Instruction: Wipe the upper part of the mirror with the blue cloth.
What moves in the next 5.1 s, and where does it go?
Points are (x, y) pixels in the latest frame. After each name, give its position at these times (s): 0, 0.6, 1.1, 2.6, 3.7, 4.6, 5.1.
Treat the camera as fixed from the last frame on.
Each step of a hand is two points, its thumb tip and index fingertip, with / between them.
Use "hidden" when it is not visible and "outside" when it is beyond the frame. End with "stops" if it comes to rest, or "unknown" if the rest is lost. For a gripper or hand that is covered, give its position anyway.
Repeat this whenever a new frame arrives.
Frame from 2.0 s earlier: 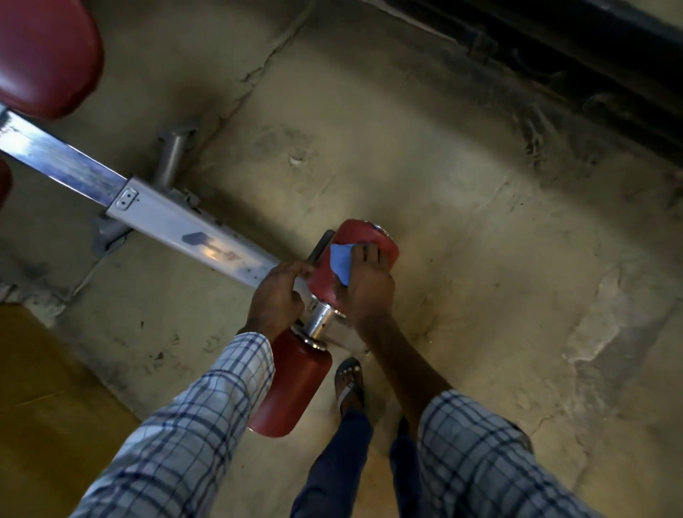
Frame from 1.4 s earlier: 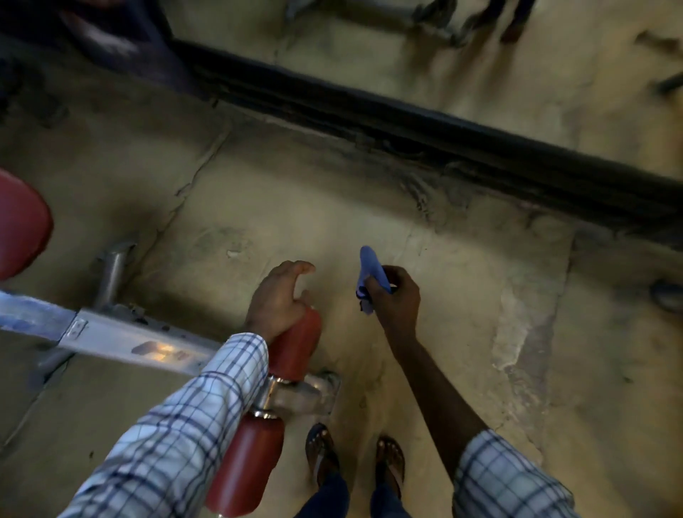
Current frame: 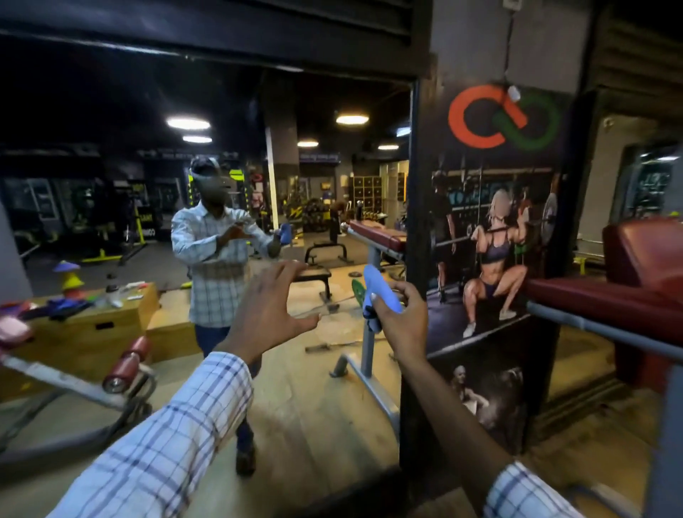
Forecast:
blue cloth: (380, 292) (396, 178) (400, 111) (390, 135) (361, 130) (300, 128) (312, 85)
left hand: (319, 316)/(306, 267) (345, 205)/(336, 168) (358, 155)/(351, 117) (341, 152)/(336, 114) (316, 160)/(305, 125) (284, 164)/(273, 126) (267, 165)/(252, 121)
right hand: (380, 299)/(388, 293) (392, 183)/(399, 178) (397, 119)/(403, 111) (388, 144)/(393, 133) (360, 139)/(365, 129) (303, 138)/(301, 125) (308, 92)/(314, 81)

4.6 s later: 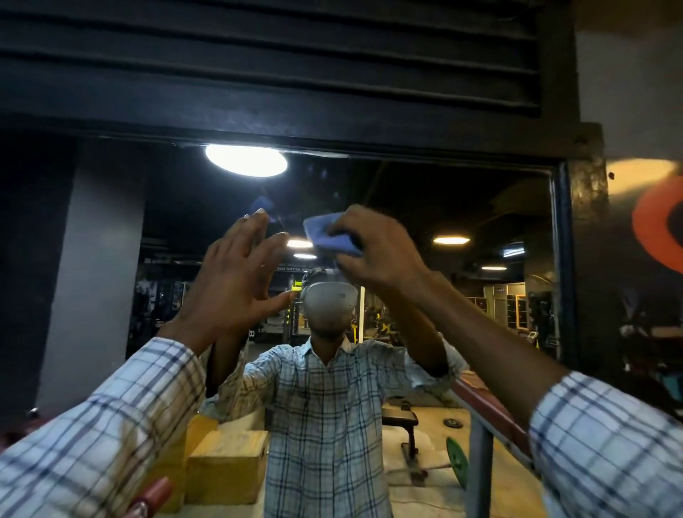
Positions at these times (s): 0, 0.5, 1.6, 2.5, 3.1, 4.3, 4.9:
blue cloth: (331, 234) (357, 166) (265, 317) (306, 206) (252, 200) (145, 280) (130, 262)
left hand: (295, 294)/(282, 231) (262, 295)/(246, 222) (243, 302)/(229, 229) (208, 303)/(195, 230) (147, 292)/(148, 220) (100, 287)/(94, 218) (55, 292)/(57, 224)
right hand: (335, 251)/(333, 230) (350, 177)/(361, 160) (275, 341)/(269, 315) (300, 223)/(309, 201) (250, 215)/(257, 192) (151, 302)/(148, 273) (126, 278)/(135, 255)

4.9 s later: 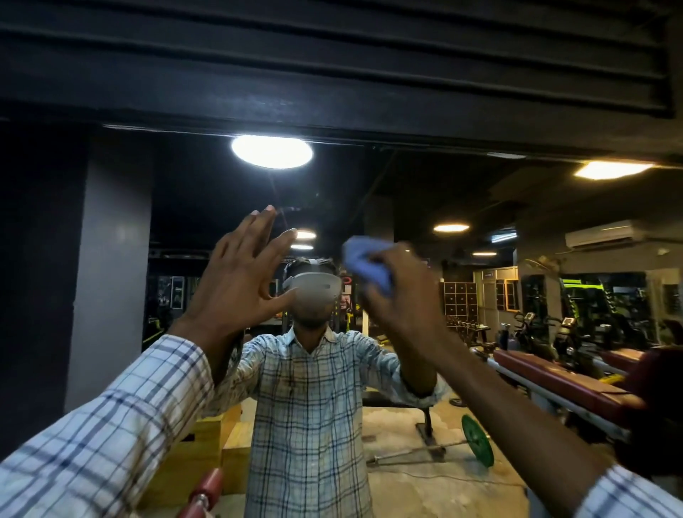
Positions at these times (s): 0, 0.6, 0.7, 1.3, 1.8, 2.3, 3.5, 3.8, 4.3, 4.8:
blue cloth: (367, 261) (357, 211) (339, 209) (338, 164) (301, 170) (222, 242) (197, 185) (216, 151) (64, 212) (104, 217)
left hand: (303, 291)/(291, 227) (259, 282)/(250, 220) (256, 282)/(248, 218) (244, 279)/(232, 217) (222, 278)/(208, 214) (152, 270)/(145, 208) (76, 278)/(70, 214) (69, 280)/(57, 215) (47, 280)/(31, 212) (25, 283)/(6, 216)
right hand: (365, 276)/(370, 254) (356, 226)/(368, 204) (336, 226)/(346, 204) (334, 177)/(346, 155) (300, 186)/(307, 164) (229, 258)/(222, 239) (191, 199)/(203, 175) (206, 166)/(225, 146) (71, 225)/(80, 208) (103, 237)/(107, 217)

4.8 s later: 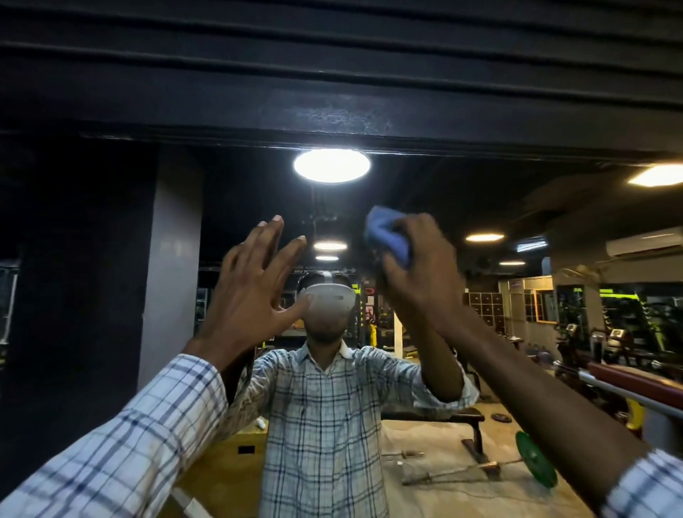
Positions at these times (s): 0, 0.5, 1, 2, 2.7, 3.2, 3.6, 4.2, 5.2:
blue cloth: (387, 233) (330, 312) (347, 208) (273, 193) (205, 209) (228, 260) (170, 289) (194, 189) (69, 172)
left hand: (311, 295)/(298, 233) (303, 296)/(289, 233) (248, 292)/(240, 228) (190, 294)/(186, 222) (163, 293)/(154, 217) (152, 294)/(144, 218) (126, 296)/(120, 217) (46, 289)/(43, 208) outside
right hand: (385, 252)/(390, 233) (344, 330)/(333, 311) (345, 223)/(351, 208) (274, 209)/(281, 190) (208, 227)/(212, 209) (225, 276)/(229, 255) (177, 311)/(176, 287) (193, 205)/(200, 186) (58, 182)/(74, 166)

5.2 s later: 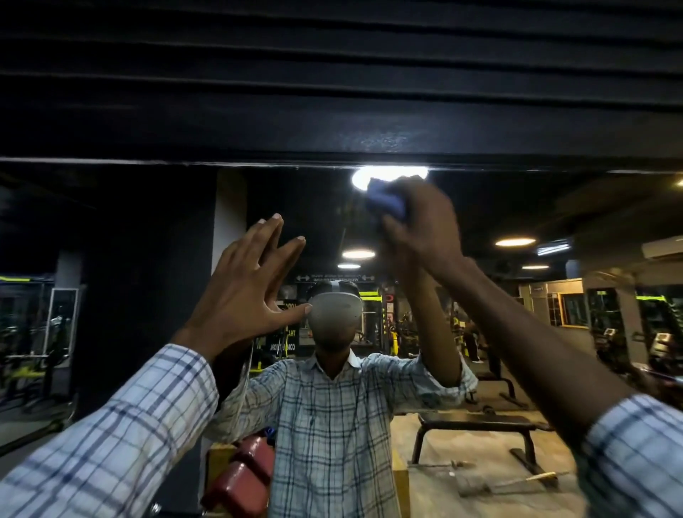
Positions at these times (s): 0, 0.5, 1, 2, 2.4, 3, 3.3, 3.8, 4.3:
blue cloth: (386, 200) (350, 285) (382, 262) (274, 262) (256, 212) (191, 262) (216, 263) (150, 308) (162, 253)
left hand: (311, 309)/(298, 234) (292, 314)/(278, 239) (287, 320)/(269, 248) (200, 315)/(196, 239) (190, 314)/(183, 237) (140, 311)/(128, 232) (126, 312)/(118, 234) (95, 315)/(93, 239) (74, 319)/(70, 243)
right hand: (380, 209)/(386, 193) (352, 307)/(351, 285) (381, 280)/(386, 264) (282, 285)/(279, 264) (255, 235)/(263, 216) (199, 282)/(196, 262) (211, 284)/(215, 266) (152, 343)/(158, 317) (163, 272)/(168, 255)

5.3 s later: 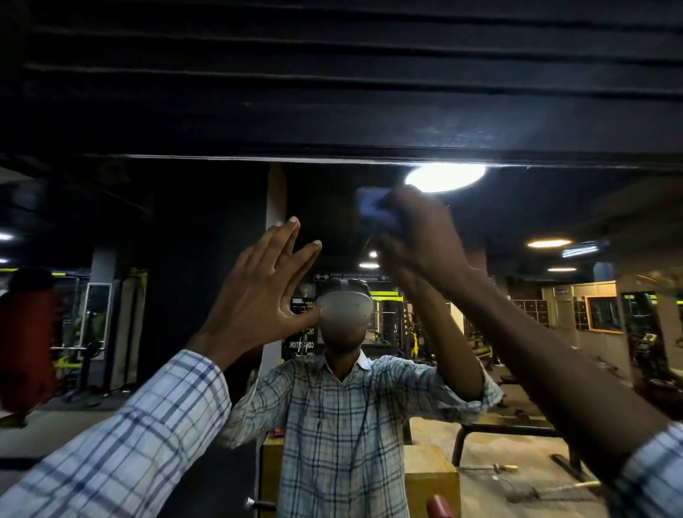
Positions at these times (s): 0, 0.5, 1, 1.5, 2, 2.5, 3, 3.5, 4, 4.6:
blue cloth: (378, 207) (331, 219) (360, 276) (251, 308) (244, 255) (267, 208) (263, 183) (167, 289) (169, 265) (46, 291)
left hand: (325, 309)/(312, 237) (261, 309)/(250, 238) (229, 312)/(220, 244) (187, 316)/(184, 246) (167, 318)/(169, 247) (138, 313)/(138, 241) (123, 316)/(120, 242) (118, 318)/(116, 242) (80, 331)/(77, 251) outside/(1, 244)
right hand: (379, 225)/(383, 208) (331, 236)/(337, 218) (355, 293)/(365, 275) (251, 333)/(250, 306) (247, 277)/(248, 255) (262, 222)/(272, 207) (263, 195)/(275, 181) (175, 304)/(172, 285) (166, 285)/(176, 267) (39, 315)/(50, 289)

